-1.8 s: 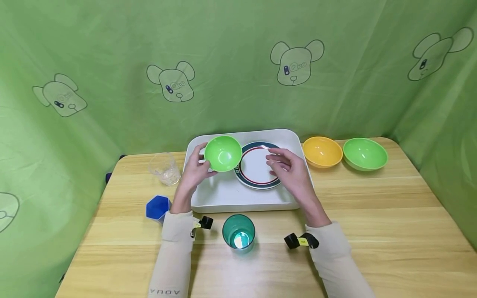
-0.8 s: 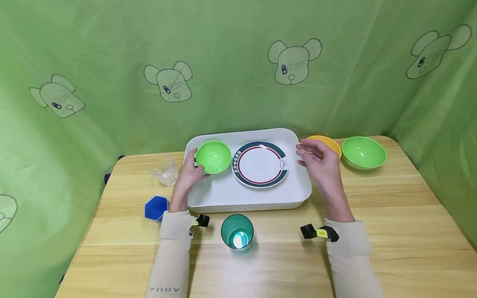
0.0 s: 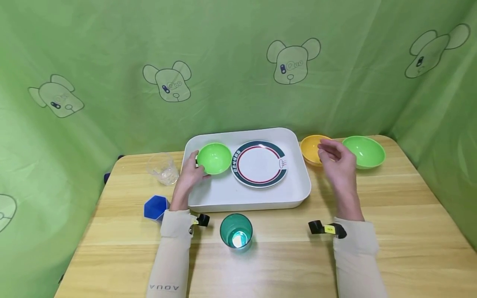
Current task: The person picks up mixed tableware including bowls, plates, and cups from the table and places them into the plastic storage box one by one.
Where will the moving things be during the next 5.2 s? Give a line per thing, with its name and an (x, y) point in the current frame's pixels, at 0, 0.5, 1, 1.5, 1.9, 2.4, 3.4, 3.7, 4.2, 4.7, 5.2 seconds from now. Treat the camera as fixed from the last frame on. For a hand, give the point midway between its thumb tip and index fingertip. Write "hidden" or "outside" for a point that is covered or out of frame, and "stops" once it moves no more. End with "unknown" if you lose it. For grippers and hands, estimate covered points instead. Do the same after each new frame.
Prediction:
left hand: (211, 159) (211, 159) (211, 157) (211, 153) (209, 150) (203, 148) (196, 152) (197, 156) (195, 160) stops
right hand: (331, 145) (342, 148) (346, 149) (348, 151) (348, 152) (344, 154) (342, 154) (343, 154) (341, 154) (342, 155) (346, 153)

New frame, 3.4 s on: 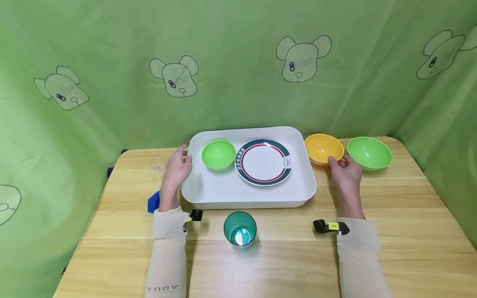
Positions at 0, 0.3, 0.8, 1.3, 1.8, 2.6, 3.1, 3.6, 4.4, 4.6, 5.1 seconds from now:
yellow plastic bowl: (324, 149) (324, 149) (323, 149) (323, 150) (326, 147) (330, 141) (326, 140) (317, 141) (300, 144) (295, 145) (292, 146)
right hand: (348, 155) (349, 154) (348, 154) (348, 156) (352, 154) (359, 149) (358, 145) (349, 143) (333, 145) (328, 146) (323, 146)

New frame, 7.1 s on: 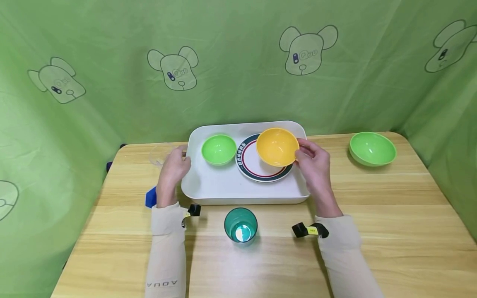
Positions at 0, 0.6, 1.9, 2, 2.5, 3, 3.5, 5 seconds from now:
yellow plastic bowl: (278, 147) (269, 151) (253, 156) (252, 157) (249, 157) (236, 151) (223, 145) (218, 150)
left hand: (201, 150) (215, 143) (249, 150) (249, 151) (245, 152) (233, 148) (220, 145) (214, 147)
right hand: (308, 145) (299, 147) (283, 150) (283, 150) (279, 150) (277, 148) (281, 148) (304, 141)

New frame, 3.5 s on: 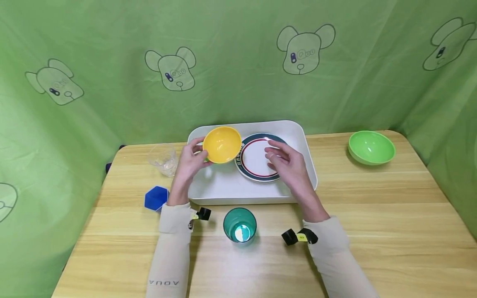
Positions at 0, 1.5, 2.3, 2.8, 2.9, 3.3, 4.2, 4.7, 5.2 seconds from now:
left hand: (219, 146) (213, 148) (214, 149) (214, 148) (214, 148) (215, 147) (197, 144) (200, 150) (200, 152)
right hand: (280, 148) (302, 140) (315, 138) (323, 137) (324, 136) (336, 136) (352, 136) (362, 138) (372, 140)

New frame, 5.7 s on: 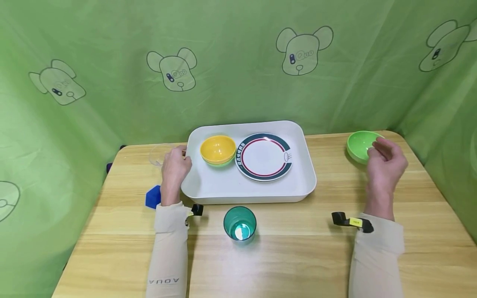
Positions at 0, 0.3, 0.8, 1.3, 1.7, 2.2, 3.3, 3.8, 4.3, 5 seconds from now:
green plastic bowl: (364, 147) (364, 147) (364, 147) (364, 147) (364, 147) (370, 147) (360, 149) (360, 147) (361, 145) (356, 140)
right hand: (382, 144) (390, 146) (396, 150) (397, 154) (395, 155) (393, 156) (383, 160) (384, 158) (384, 154) (380, 149)

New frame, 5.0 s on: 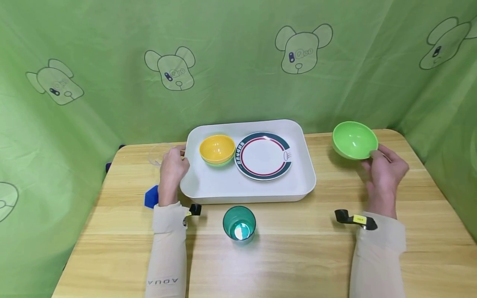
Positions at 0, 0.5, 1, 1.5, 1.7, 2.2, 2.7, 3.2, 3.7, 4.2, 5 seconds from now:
green plastic bowl: (355, 141) (348, 139) (340, 137) (332, 136) (330, 136) (328, 136) (315, 136) (309, 136) (299, 139) (290, 142) (284, 144)
right hand: (380, 148) (375, 145) (369, 141) (362, 139) (360, 138) (357, 138) (346, 138) (340, 137) (330, 138) (321, 139) (316, 141)

